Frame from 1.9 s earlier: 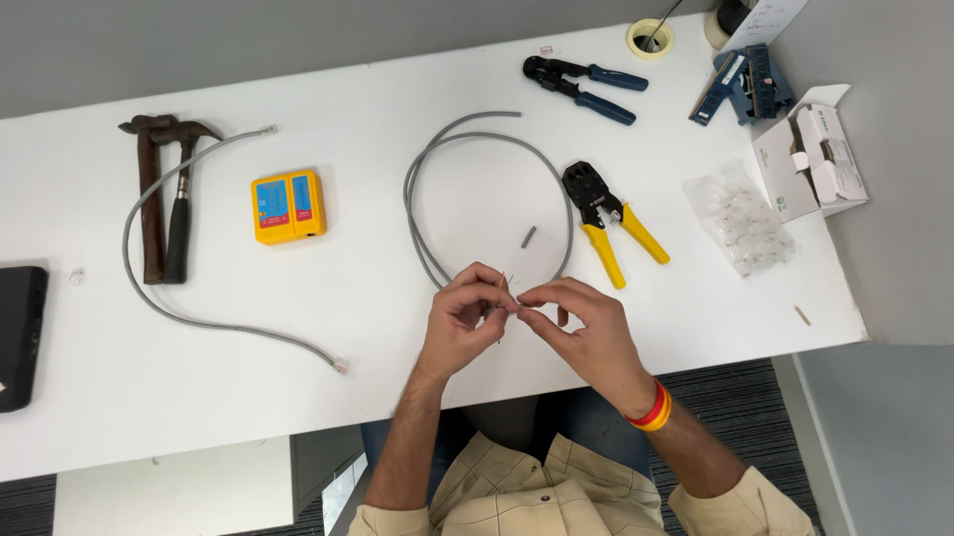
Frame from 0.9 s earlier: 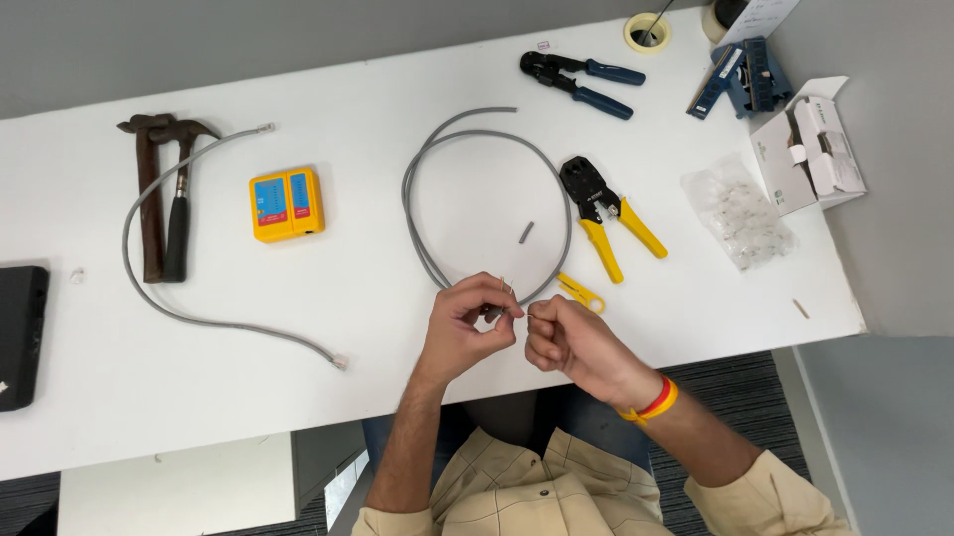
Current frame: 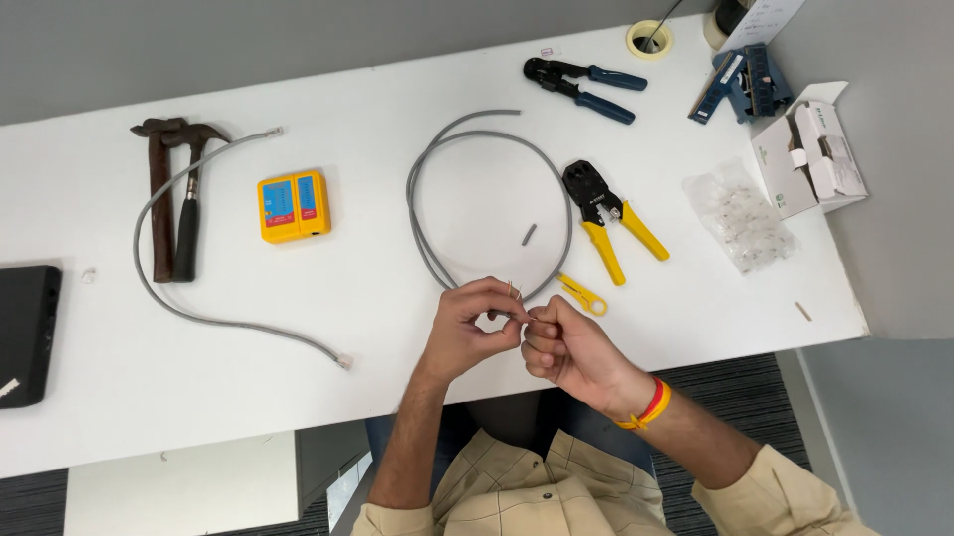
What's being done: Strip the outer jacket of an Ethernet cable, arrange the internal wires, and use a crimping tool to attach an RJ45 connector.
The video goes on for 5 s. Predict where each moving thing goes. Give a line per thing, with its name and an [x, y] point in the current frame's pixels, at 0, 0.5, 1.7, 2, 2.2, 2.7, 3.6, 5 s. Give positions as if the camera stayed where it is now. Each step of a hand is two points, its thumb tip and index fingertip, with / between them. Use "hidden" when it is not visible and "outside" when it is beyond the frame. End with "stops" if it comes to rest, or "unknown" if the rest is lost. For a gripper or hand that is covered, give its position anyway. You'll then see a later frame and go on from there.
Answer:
coiled grey Ethernet cable: [569, 219] [572, 222] [574, 222] [573, 219] [571, 220] [572, 221] [568, 220] [538, 201]
left hand: [518, 325]/[523, 316] [515, 319]/[520, 315] [511, 315]/[525, 307] [509, 309]/[520, 304] [505, 302]/[516, 297] [514, 303]/[525, 297] [518, 282]/[523, 270] [512, 298]/[514, 291]
right hand: [546, 324]/[549, 335] [544, 321]/[547, 318] [544, 305]/[550, 317] [545, 301]/[543, 321] [535, 312]/[541, 297] [538, 305]/[544, 308] [532, 307]/[536, 298] [526, 311]/[533, 309]

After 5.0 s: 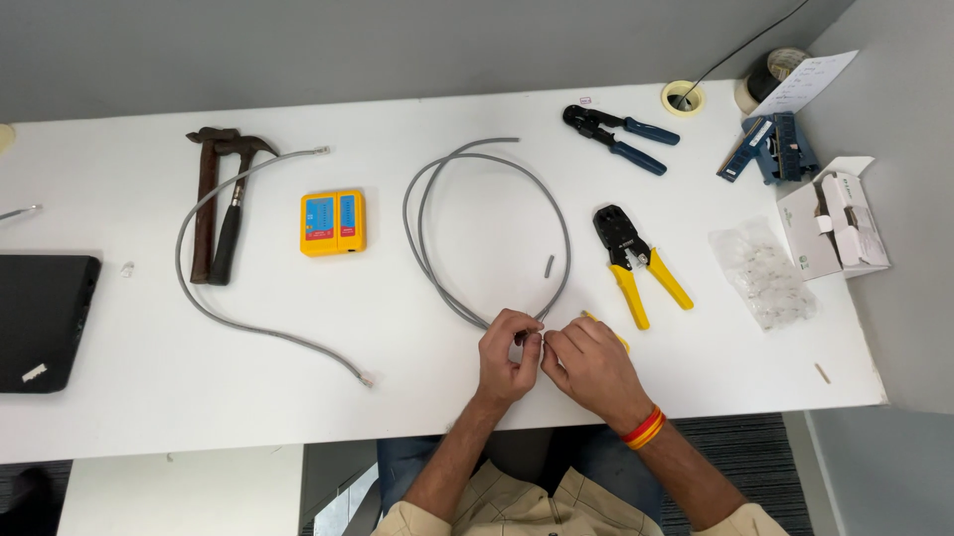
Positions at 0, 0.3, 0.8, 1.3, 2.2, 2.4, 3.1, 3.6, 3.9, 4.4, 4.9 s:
coiled grey Ethernet cable: [566, 241] [573, 258] [581, 262] [582, 268] [587, 271] [586, 273] [590, 266] stops
left hand: [533, 333]/[536, 326] [535, 327]/[538, 317] [542, 330]/[544, 320] [540, 330]/[544, 318] [544, 334]/[548, 322] [543, 331]/[548, 320] [556, 337]/[560, 327] stops
right hand: [547, 347]/[554, 346] [553, 349]/[554, 340] [561, 340]/[568, 349] [564, 351]/[568, 339] [575, 345]/[584, 373] [565, 356]/[575, 347] [586, 341]/[591, 375] [575, 348]/[582, 350] [574, 348]/[589, 361] [586, 344]/[587, 357] [575, 352]/[585, 355]

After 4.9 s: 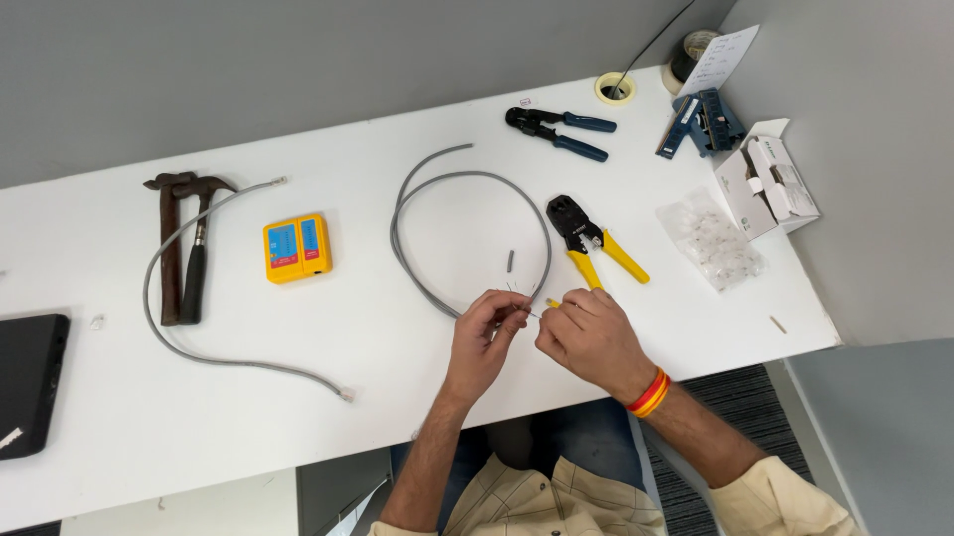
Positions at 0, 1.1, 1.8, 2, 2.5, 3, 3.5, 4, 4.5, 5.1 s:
left hand: [523, 315]/[528, 301] [524, 314]/[528, 298] [512, 326]/[527, 302] [511, 328]/[528, 302] [514, 335]/[530, 314] [515, 318]/[495, 272] [523, 337]/[524, 313] [521, 357]/[517, 345] [513, 356]/[510, 347] [509, 372]/[509, 362]
right hand: [541, 324]/[550, 325] [542, 330]/[544, 318] [548, 329]/[552, 316] [552, 335]/[546, 320] [550, 322]/[548, 322] [557, 323]/[560, 302] [544, 326]/[522, 312] [534, 328]/[523, 312] [531, 332]/[520, 320] [529, 347]/[522, 339]

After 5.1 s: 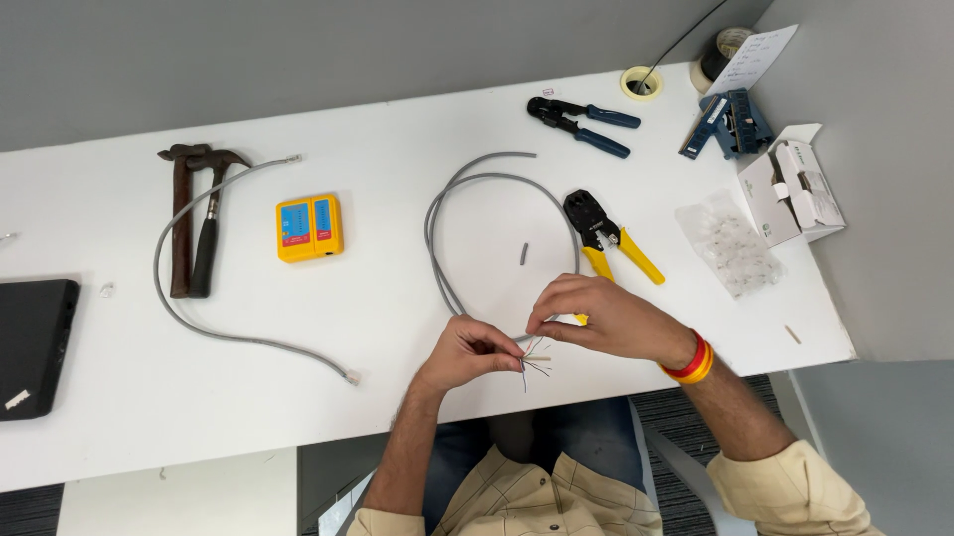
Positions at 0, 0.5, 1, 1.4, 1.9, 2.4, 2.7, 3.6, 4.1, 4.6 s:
coiled grey Ethernet cable: [575, 243] [564, 244] [551, 243] [540, 241] [508, 178] [500, 157] [502, 152] stops
left hand: [517, 364]/[517, 354] [545, 337]/[545, 324] [539, 314]/[533, 298] [539, 309]/[532, 293] [502, 236]/[500, 223] [498, 213]/[496, 201] [499, 215]/[498, 206] [495, 214]/[492, 194] [498, 215]/[486, 183] [497, 219]/[493, 189]
right hand: [540, 339]/[533, 331] [558, 342]/[551, 324] [551, 320]/[566, 324] [556, 316]/[564, 325] [513, 229]/[516, 220] [504, 214]/[511, 195] [503, 211]/[505, 203] [505, 212]/[507, 198] [505, 216]/[503, 203] [516, 206]/[526, 193]

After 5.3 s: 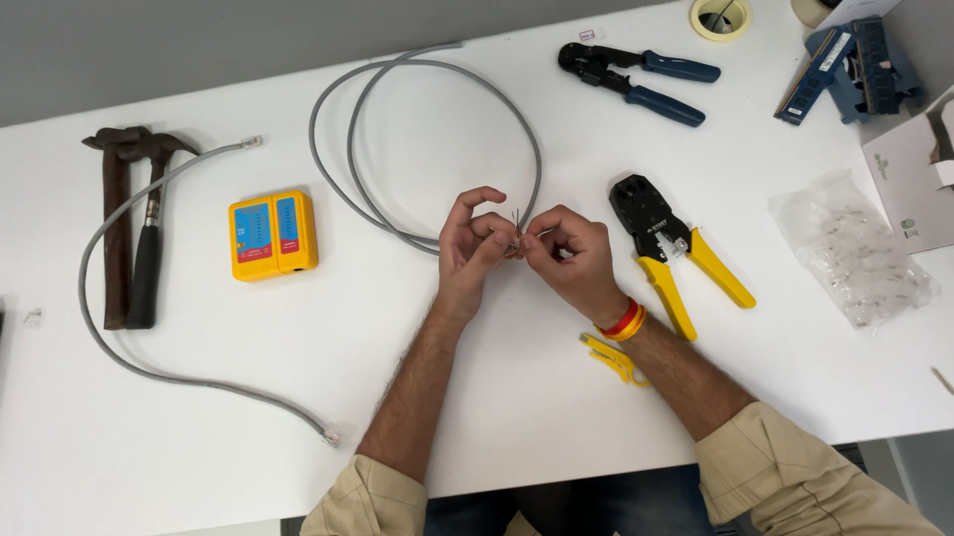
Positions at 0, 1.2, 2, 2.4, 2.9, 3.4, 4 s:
coiled grey Ethernet cable: [535, 144] [534, 148] [524, 151] [524, 145] [515, 144] [508, 136] [505, 145]
yellow-handled crimping tool: [663, 241] [663, 241] [662, 233] [633, 222] [621, 200] [574, 221] [611, 206]
left hand: [505, 234]/[501, 198] [521, 231]/[510, 200] [539, 239]/[522, 223] [544, 240]/[544, 223] [541, 238]/[544, 224] [543, 241]/[546, 230] [539, 237]/[520, 225]
right hand: [524, 239]/[532, 240] [532, 223]/[542, 205] [648, 306]/[683, 296] [667, 283]/[673, 299] [644, 279]/[633, 297] [575, 304]/[583, 286] [584, 299]/[590, 296]

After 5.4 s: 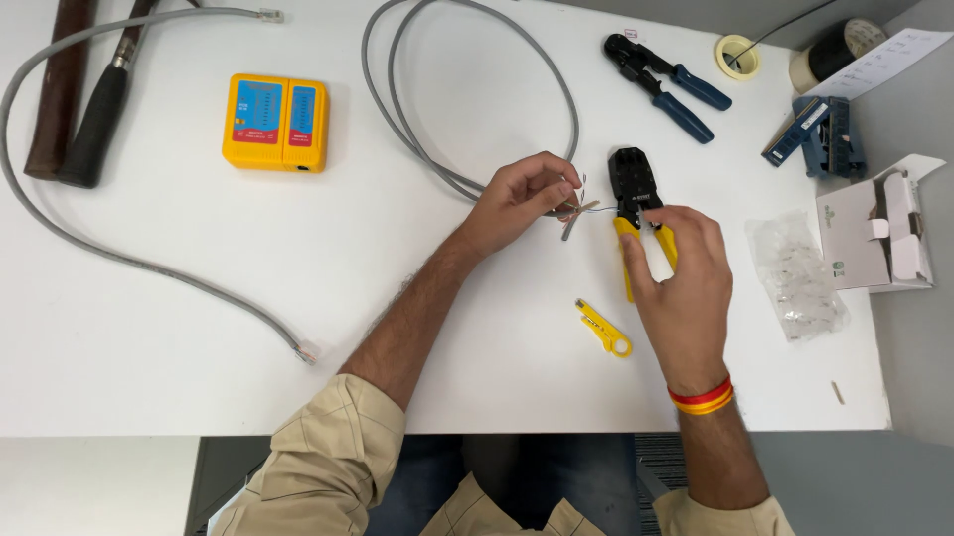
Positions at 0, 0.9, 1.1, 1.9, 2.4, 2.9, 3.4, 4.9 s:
left hand: [568, 188]/[575, 185] [581, 239]/[592, 206] [601, 232]/[606, 220] [580, 225]/[583, 217] [569, 221]/[579, 220] [570, 236]/[578, 222] [570, 232]/[576, 218] [574, 231]/[579, 212]
right hand: [618, 247]/[649, 224] [595, 230]/[598, 220] [587, 233]/[595, 225] [591, 233]/[609, 223] [582, 239]/[584, 230] [576, 243]/[580, 233] [571, 252]/[572, 239] [630, 238]/[630, 225]

